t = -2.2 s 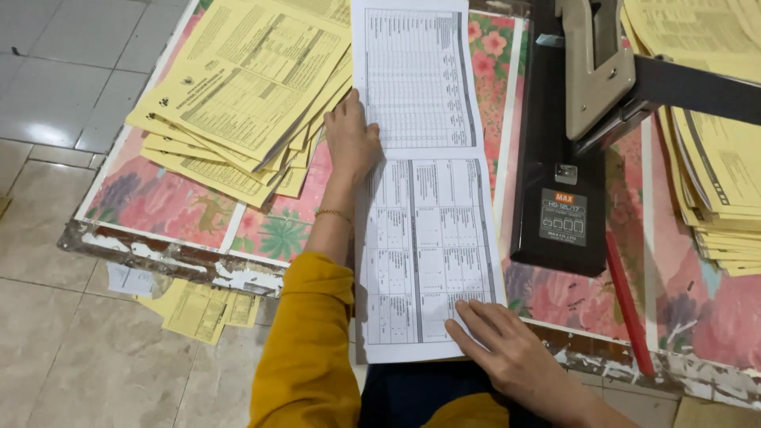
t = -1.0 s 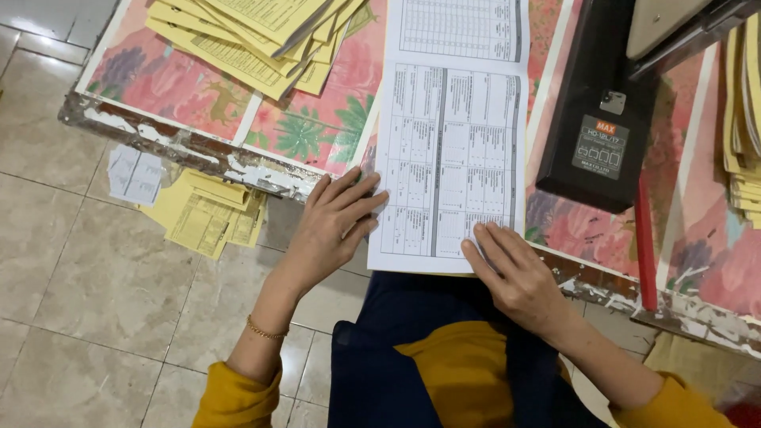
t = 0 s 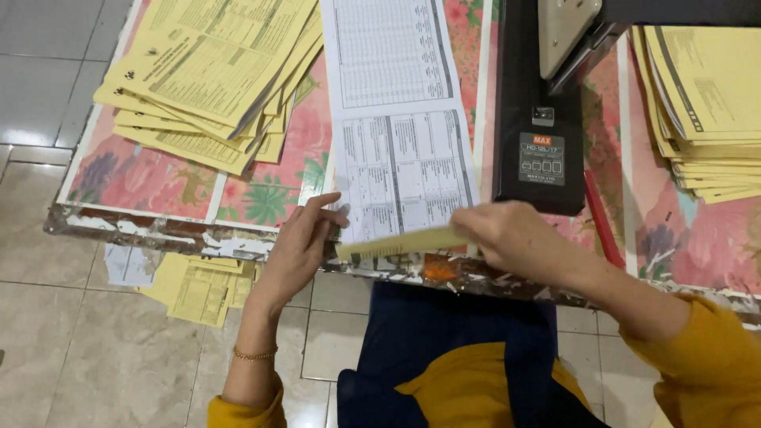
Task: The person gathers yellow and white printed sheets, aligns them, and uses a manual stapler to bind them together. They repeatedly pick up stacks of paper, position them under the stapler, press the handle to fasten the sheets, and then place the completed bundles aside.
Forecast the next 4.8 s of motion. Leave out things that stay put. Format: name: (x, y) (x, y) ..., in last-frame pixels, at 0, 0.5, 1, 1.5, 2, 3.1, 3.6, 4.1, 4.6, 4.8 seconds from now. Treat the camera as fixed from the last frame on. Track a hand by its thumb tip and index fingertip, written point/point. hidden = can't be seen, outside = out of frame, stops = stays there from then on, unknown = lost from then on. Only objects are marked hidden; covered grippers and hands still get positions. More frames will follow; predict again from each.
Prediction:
yellow and white form booklet: (398, 119) (395, 97) (403, 95) (412, 134) (529, 303) (534, 184) (539, 182) (554, 187) (556, 194) (555, 196)
black heavy-duty stapler: (553, 65) (553, 65) (553, 65) (553, 65) (553, 65) (553, 65) (553, 65) (553, 65) (576, 42) (580, 42)
red stick: (602, 220) (602, 220) (613, 193) (665, 217) stops
left hand: (325, 229)/(345, 200) (399, 213)/(406, 185) (381, 215)/(381, 183) (378, 286)/(417, 273) (474, 176)/(475, 172) (501, 24)/(489, 17) (502, 112)/(508, 91) (514, 110)/(523, 93) (516, 104)/(525, 91) (517, 102)/(525, 93)
right hand: (469, 234)/(452, 222) (436, 153)/(430, 146) (592, 250)/(585, 229) (522, 277)/(531, 202) (647, 340)/(576, 317) (558, 125)/(568, 87) (555, 128)/(571, 98) (642, 76)/(637, 47) (621, 59)/outside (603, 89)/outside

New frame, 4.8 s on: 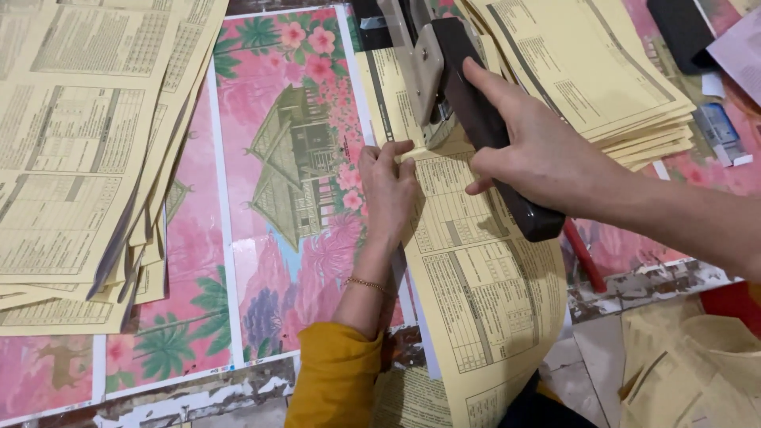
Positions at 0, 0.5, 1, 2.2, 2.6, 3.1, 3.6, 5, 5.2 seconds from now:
yellow and white form booklet: (472, 244) (477, 247) (476, 245) (471, 245) (444, 252) (438, 244) (437, 251) (437, 263) (437, 247)
left hand: (405, 160)/(410, 146) (403, 158)/(410, 148) (402, 158)/(408, 144) (407, 161)/(366, 122) (380, 171)/(362, 148) (378, 166)/(355, 141) (379, 169)/(355, 137) (383, 159)/(355, 139) (388, 164)/(349, 132)
right hand: (472, 171)/(466, 60) (464, 177)/(462, 70) (463, 185)/(462, 67) (483, 145)/(465, 67) (469, 163)/(481, 150) (459, 155)/(468, 119) (494, 147)/(481, 50) (447, 186)/(456, 107) (464, 188)/(460, 105)

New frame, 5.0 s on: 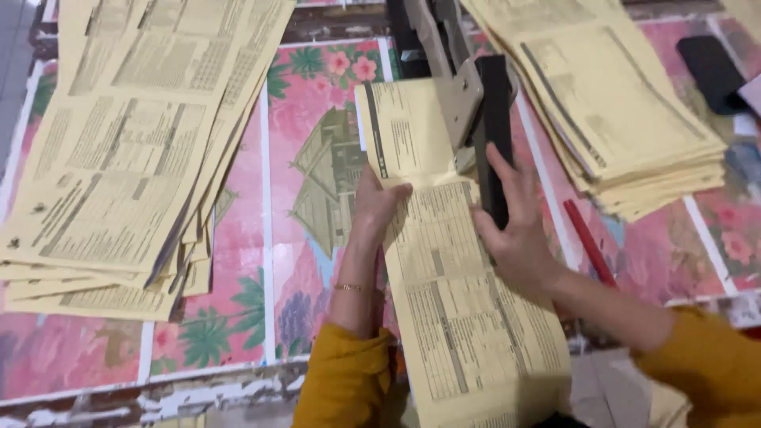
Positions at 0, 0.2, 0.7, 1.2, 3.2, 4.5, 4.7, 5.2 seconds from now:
yellow and white form booklet: (458, 273) (454, 256) (420, 308) (413, 338) (148, 134) (120, 148) stops
yellow and white form booklet: (594, 77) (594, 77) (594, 77) (594, 77) (628, 74) (577, 225) (506, 244) (356, 370)
black heavy-duty stapler: (476, 107) (481, 94) (460, 103) stops
left hand: (410, 173)/(383, 153) (415, 177)/(378, 146) (355, 281)/(313, 235) (344, 332)/(299, 302) (117, 258)/(91, 263) (477, 313)/(498, 295) (365, 344)/(371, 329) outside
right hand: (473, 200)/(485, 128) (490, 202)/(489, 126) (458, 242)/(449, 207) (412, 293)/(386, 259) (664, 177)/(640, 135) (537, 323)/(555, 330) (587, 264)/(658, 182) (479, 257)/(453, 268)

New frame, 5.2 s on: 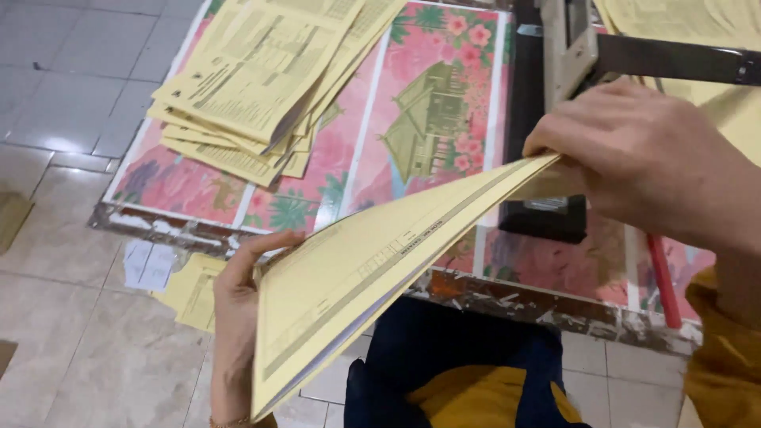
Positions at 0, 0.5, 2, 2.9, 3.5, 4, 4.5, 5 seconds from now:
yellow and white form booklet: (416, 238) (359, 160) (244, 157) (232, 169) (239, 170) (236, 172) (229, 175) (224, 176)
left hand: (313, 280)/(296, 239) (244, 262)/(231, 251) (269, 261)/(252, 245) (267, 261)/(244, 244) (268, 263)/(243, 244) (273, 264)/(241, 244) stops
right hand: (554, 166)/(531, 164) (456, 118)/(462, 114) (271, 250)/(237, 248) (264, 268)/(233, 264) (264, 277)/(229, 272) (263, 284)/(236, 278) (264, 287)/(230, 283) (264, 290)/(249, 289)

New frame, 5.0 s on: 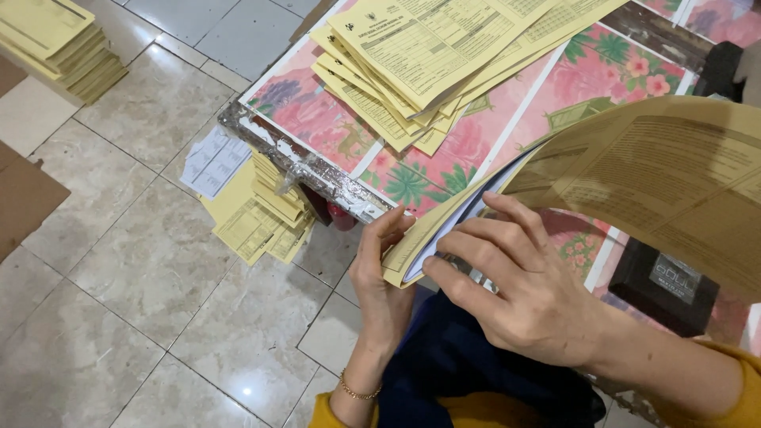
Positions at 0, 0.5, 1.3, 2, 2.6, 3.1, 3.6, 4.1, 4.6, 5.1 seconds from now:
yellow and white form booklet: (571, 160) (571, 162) (592, 165) (618, 195) (586, 240) (587, 100) (604, 92) (544, 154) stops
left hand: (424, 241)/(402, 208) (428, 243)/(402, 212) (441, 250)/(400, 211) (392, 268)/(399, 246) (443, 272)/(443, 236) (512, 41)/(507, 7) unknown
right hand: (461, 275)/(432, 264) (458, 284)/(436, 273) (454, 298)/(461, 275) (573, 360)/(609, 372) (623, 419)/(607, 416) (627, 164)/(631, 148) (683, 32)/(697, 27) (578, 198)/(564, 181) (577, 256)/(552, 233) (586, 257)/(558, 230)

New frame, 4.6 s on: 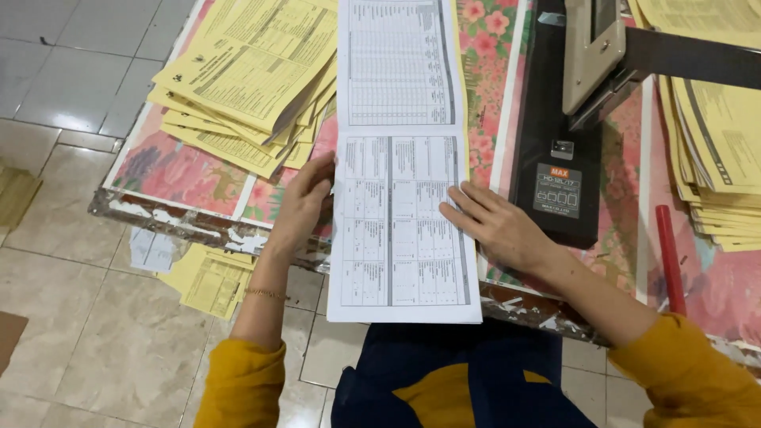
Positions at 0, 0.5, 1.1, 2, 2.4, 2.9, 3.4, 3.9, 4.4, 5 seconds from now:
yellow and white form booklet: (401, 137) (413, 131) (406, 149) (413, 153) (416, 146) (417, 145) (406, 148) (374, 212) (410, 165) (416, 131)
left hand: (330, 182)/(338, 154) (362, 99)/(346, 81) (351, 164)/(334, 129) (353, 276)/(341, 250) (353, 260)/(344, 238) (375, 145)/(369, 117) (352, 219)/(352, 196) (339, 256)/(350, 232) (358, 252)/(354, 244) (363, 253)/(359, 253)
right hand: (472, 221)/(442, 208) (479, 219)/(444, 205) (474, 221)/(445, 205) (467, 298)/(449, 267) (468, 296)/(451, 265) (504, 273)/(453, 259) (476, 258)/(452, 241) unknown

